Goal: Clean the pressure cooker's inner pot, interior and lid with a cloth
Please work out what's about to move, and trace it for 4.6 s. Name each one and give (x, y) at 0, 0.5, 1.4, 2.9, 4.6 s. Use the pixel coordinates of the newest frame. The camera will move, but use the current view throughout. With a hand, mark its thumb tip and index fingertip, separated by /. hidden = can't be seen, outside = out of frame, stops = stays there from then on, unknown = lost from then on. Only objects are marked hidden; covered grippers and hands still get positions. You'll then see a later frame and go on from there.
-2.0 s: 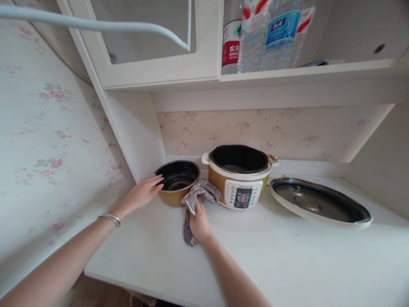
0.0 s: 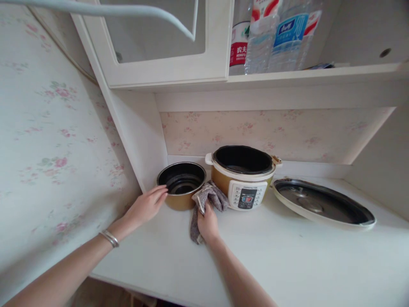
gold inner pot with black lining: (181, 183) (182, 185) (181, 183) (195, 186) (195, 186)
gray patterned cloth: (208, 201) (208, 203) (207, 204) (236, 140) (234, 169)
left hand: (166, 195)/(169, 189) (171, 196)/(173, 193) (168, 198)/(174, 192) (243, 125)/(243, 123) (237, 164)/(239, 163)
right hand: (201, 211)/(201, 197) (202, 212)/(201, 197) (201, 217)/(199, 200) (251, 226)/(245, 225) (250, 225)/(242, 223)

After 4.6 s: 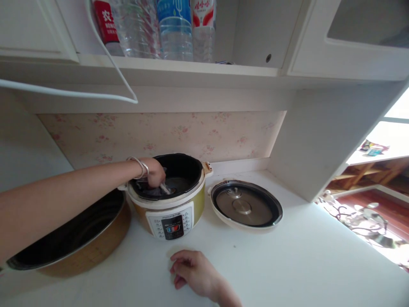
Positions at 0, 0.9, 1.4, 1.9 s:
gray patterned cloth: (160, 189) (180, 183) (168, 185) (157, 188)
left hand: (164, 182)/(165, 180) (164, 195)/(173, 194) unknown

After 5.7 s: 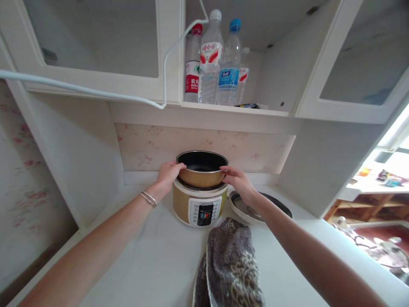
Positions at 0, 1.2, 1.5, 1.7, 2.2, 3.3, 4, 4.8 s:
white and brown pressure cooker lid: (263, 208) (258, 206) (257, 205) (265, 205) (256, 194) (196, 172) stops
right hand: (223, 179)/(219, 169) (254, 219)/(256, 212) (258, 218)/(258, 211) (268, 213)/(263, 208) (269, 187)/(266, 192) (191, 158)/(194, 155) stops

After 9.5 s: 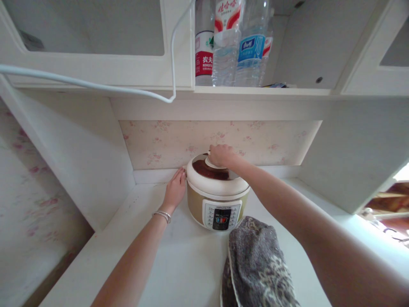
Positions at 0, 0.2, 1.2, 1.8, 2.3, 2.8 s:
left hand: (185, 174)/(187, 168) (184, 173)/(187, 168) (184, 175)/(185, 171) (231, 160)/(228, 152) (235, 159)/(223, 153) (232, 159)/(226, 151)

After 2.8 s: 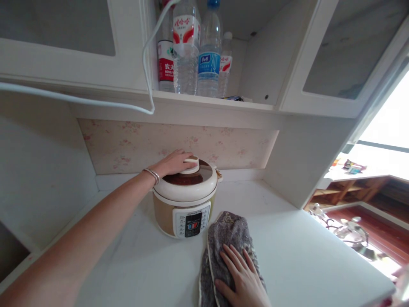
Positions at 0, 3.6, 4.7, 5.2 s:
gray patterned cloth: (229, 254) hidden (247, 214) (187, 167)
right hand: (219, 282)/(219, 252) (174, 160)/(177, 152) (254, 207)/(255, 206) (179, 151)/(180, 152)

